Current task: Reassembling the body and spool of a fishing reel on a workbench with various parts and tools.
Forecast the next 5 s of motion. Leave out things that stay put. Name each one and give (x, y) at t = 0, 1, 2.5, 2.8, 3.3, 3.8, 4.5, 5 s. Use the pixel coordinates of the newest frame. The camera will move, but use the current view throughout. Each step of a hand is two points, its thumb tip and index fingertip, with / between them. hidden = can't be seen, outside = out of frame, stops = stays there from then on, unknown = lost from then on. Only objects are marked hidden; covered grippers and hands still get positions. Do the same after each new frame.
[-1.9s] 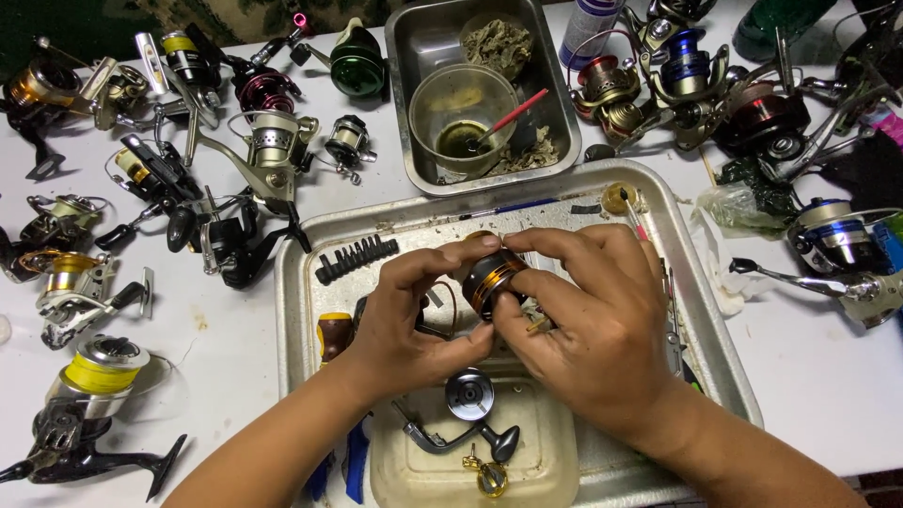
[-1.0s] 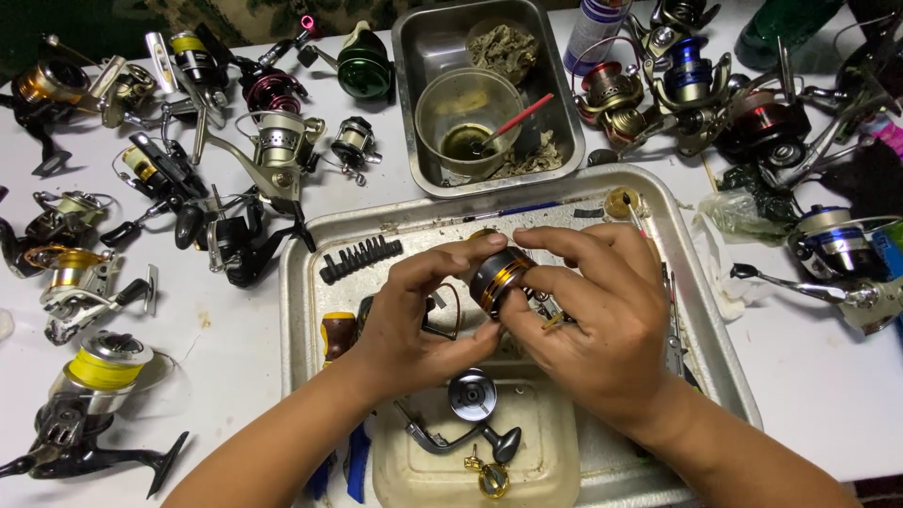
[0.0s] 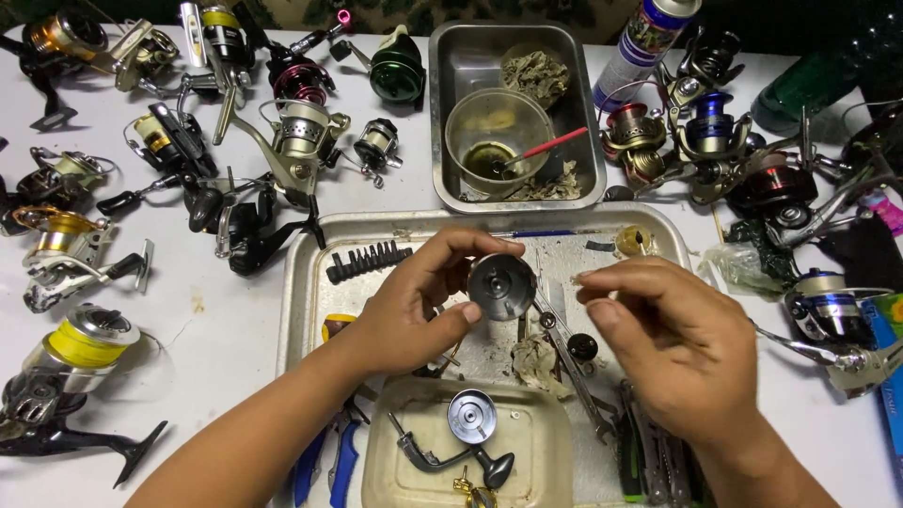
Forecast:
black and orange reel spool: (499, 285) (490, 276) (471, 225) (461, 232) (467, 240) (475, 252) (464, 239) (469, 244)
thin wooden stick: hidden hidden (503, 337) (529, 297) (575, 227) (568, 237) (560, 264) (553, 291)
tiny wire spring clip: hidden hidden hidden hidden (521, 256) (518, 260) (508, 242) (508, 246)
left hand: (482, 306)/(503, 251) (475, 310)/(509, 247) (460, 251)/(469, 196) (441, 236)/(477, 208) (480, 231)/(503, 228) (506, 249)/(521, 244) (499, 228)/(503, 230) (501, 235)/(506, 235)
right hand: (597, 306)/(587, 282) (617, 336)/(592, 320) (499, 307)/(510, 317) (547, 272)/(542, 275) (535, 256)/(530, 257) (528, 266)/(518, 262) (516, 247)/(520, 242) (517, 245)/(522, 243)

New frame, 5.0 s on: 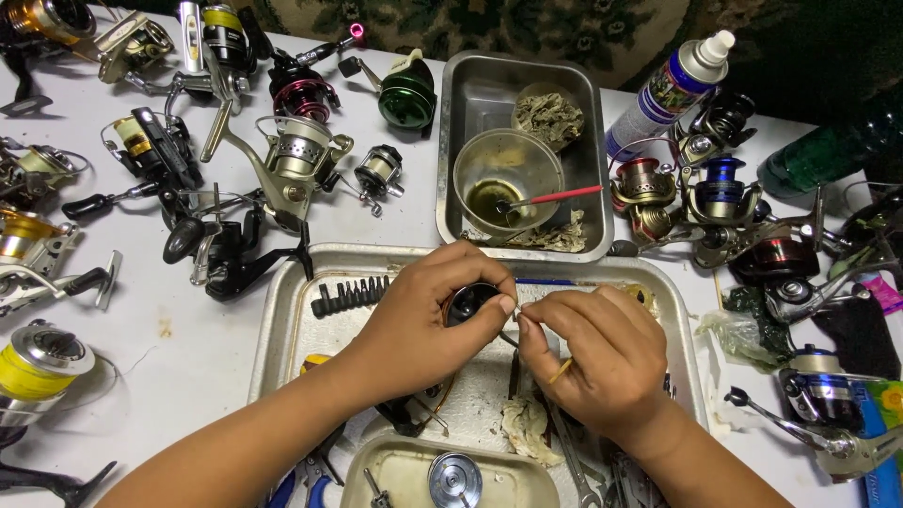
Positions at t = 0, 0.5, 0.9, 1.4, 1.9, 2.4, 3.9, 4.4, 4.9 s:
black and orange reel spool: (473, 305) (475, 309) (476, 307) (471, 290) (484, 284) (490, 323) (488, 338) stops
thin wooden stick: (560, 371) (556, 383) (554, 381) (594, 353) hidden hidden (539, 350) (524, 379) (520, 387)
tiny wire spring clip: (515, 313) (518, 314) (518, 313) (538, 305) (543, 303) (520, 319) hidden hidden hidden
left hand: (508, 300)/(513, 299) (510, 304)/(516, 307) (510, 300)/(516, 304) (505, 281)/(508, 287) (513, 333)/(514, 263) (504, 381)/(524, 310) (505, 393)/(511, 331) (505, 396)/(512, 333) (503, 398)/(493, 346)
right hand: (526, 317)/(531, 313) (529, 318)/(530, 313) (525, 316)/(531, 313) (547, 305)/(549, 308) (552, 304)/(551, 308) (525, 322)/(529, 317) (514, 332)/(508, 324) (514, 329)/(530, 338) (503, 343)/(532, 350)

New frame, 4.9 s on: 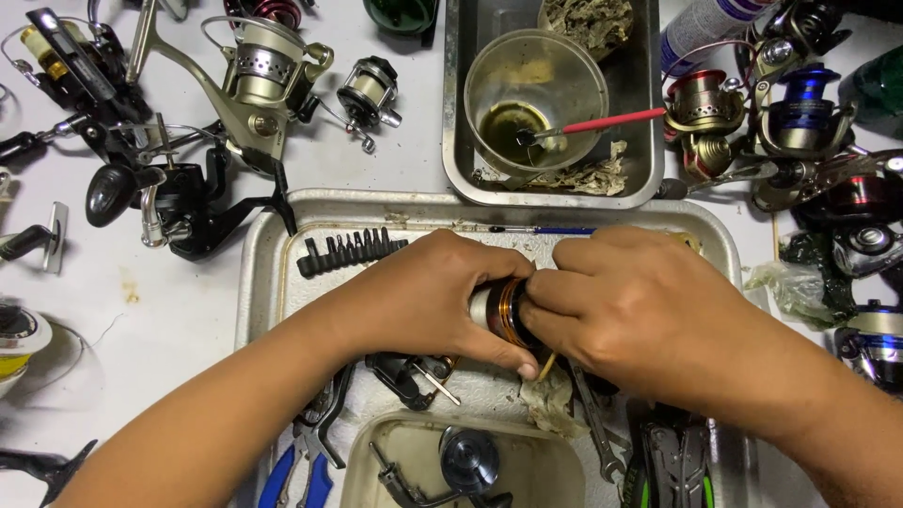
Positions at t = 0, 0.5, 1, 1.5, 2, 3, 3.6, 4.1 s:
thin wooden stick: (547, 365) (561, 352) (553, 361) (551, 368) (561, 368) (550, 369) (546, 335) (555, 327)
left hand: (527, 379)/(514, 315) (531, 382)/(530, 310) (527, 382)/(537, 308) (524, 386)/(530, 326) (521, 393)/(533, 324) (521, 393)/(509, 328) (521, 389)/(525, 310) (526, 390)/(544, 285)
right hand: (527, 313)/(562, 321) (537, 310)/(562, 307) (529, 296)/(574, 321) (535, 296)/(563, 319) (527, 302)/(579, 325) (521, 317)/(579, 332) (529, 325)/(556, 305) (535, 327)/(556, 313)

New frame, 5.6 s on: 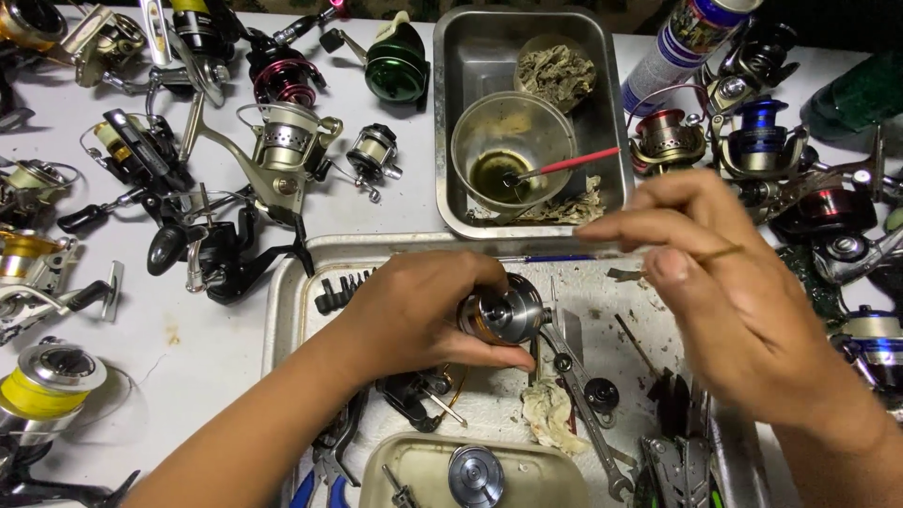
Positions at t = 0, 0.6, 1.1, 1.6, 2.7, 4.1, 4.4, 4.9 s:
black and orange reel spool: (505, 309) (513, 338) (513, 340) (512, 342) (516, 354) (510, 353) stops
thin wooden stick: (705, 257) (586, 331) (577, 335) (575, 337) (594, 347) (579, 351) (584, 350) (585, 342)
left hand: (522, 374)/(498, 289) (535, 386)/(507, 315) (533, 388)/(499, 318) (533, 386)/(504, 316) (532, 388)/(506, 336) (528, 392)/(509, 318) stops
right hand: (661, 253)/(588, 229) (574, 338)/(572, 324) (564, 342)/(558, 327) (563, 344)/(552, 327) (566, 353)/(543, 336) (566, 362)/(555, 340) (571, 356)/(564, 339) (587, 351)/(585, 336)

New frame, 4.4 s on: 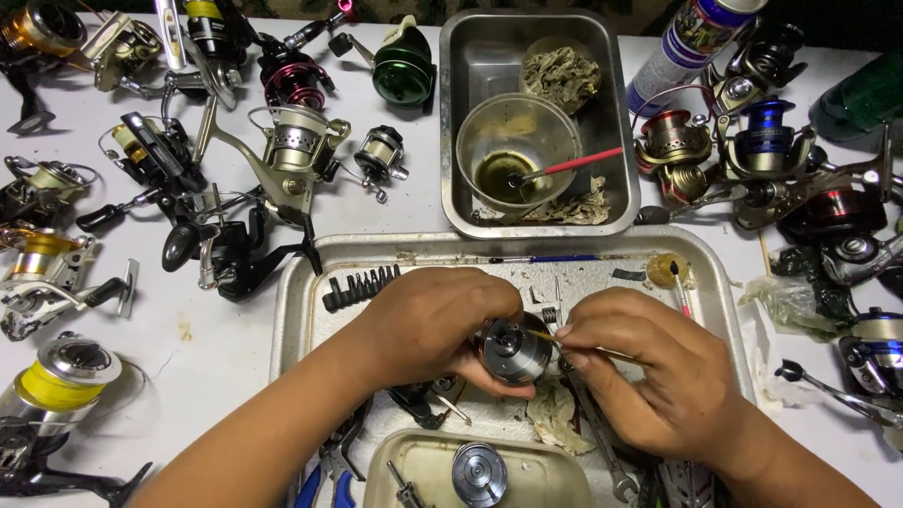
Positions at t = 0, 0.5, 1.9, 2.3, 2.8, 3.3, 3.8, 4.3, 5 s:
thin wooden stick: (587, 347) (588, 339) (531, 338) (531, 339) (530, 338) (540, 333) (556, 327) (573, 337) (583, 342)
left hand: (532, 388)/(511, 313) (534, 392)/(515, 310) (525, 376)/(538, 284) (522, 378)/(539, 283) (522, 378)/(539, 283) (501, 392)/(530, 291) (523, 385)/(519, 306) (532, 392)/(515, 320) (532, 388)/(521, 303)
right hand: (574, 353)/(567, 336) (590, 348)/(587, 333) (551, 368)/(537, 359) (549, 369)/(540, 358) (554, 373)/(539, 356) (562, 361)/(554, 346) (576, 346)/(575, 333) (597, 355)/(596, 339) (619, 359)/(616, 334)

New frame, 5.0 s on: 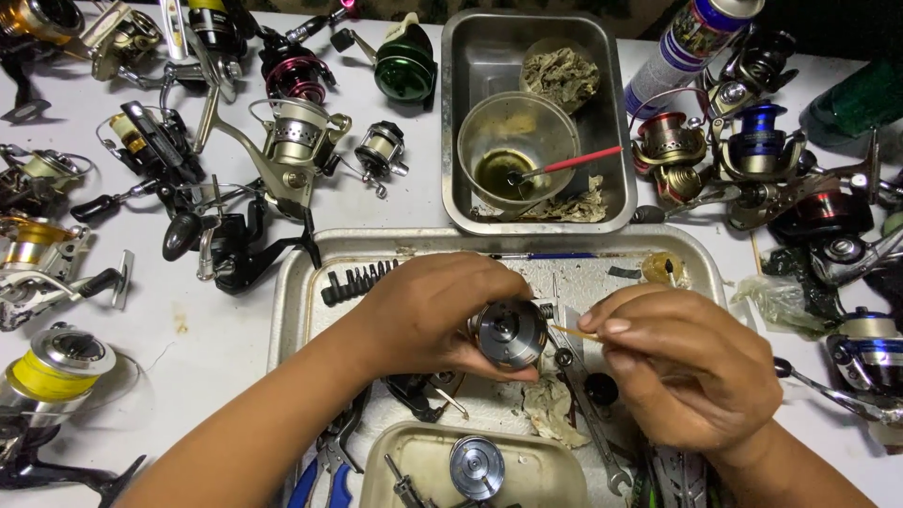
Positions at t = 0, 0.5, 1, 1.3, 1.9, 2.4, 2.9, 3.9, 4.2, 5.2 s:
black and orange reel spool: (509, 333) (510, 325) (489, 294) (492, 300) (502, 318) stops
thin wooden stick: (583, 334) (609, 327) (723, 303) (714, 408) (594, 335) (543, 330) (520, 329) (549, 325) (594, 311) (531, 341)
left hand: (531, 381)/(522, 296) (525, 379)/(535, 279) (514, 346)/(519, 263) (520, 353)/(526, 273) (518, 370)/(536, 293) (516, 371)/(542, 283) (518, 373)/(534, 297) (520, 376)/(528, 297) (518, 370)/(534, 290) (521, 368)/(523, 301)
right hand: (617, 351)/(615, 327) (632, 337)/(641, 315) (754, 326)/(760, 307) (687, 417)/(681, 389) (581, 341)/(575, 319) (540, 341)/(536, 324) (535, 340)/(527, 327) (566, 334)/(558, 328) (601, 318)/(595, 309) (531, 360)/(530, 350)

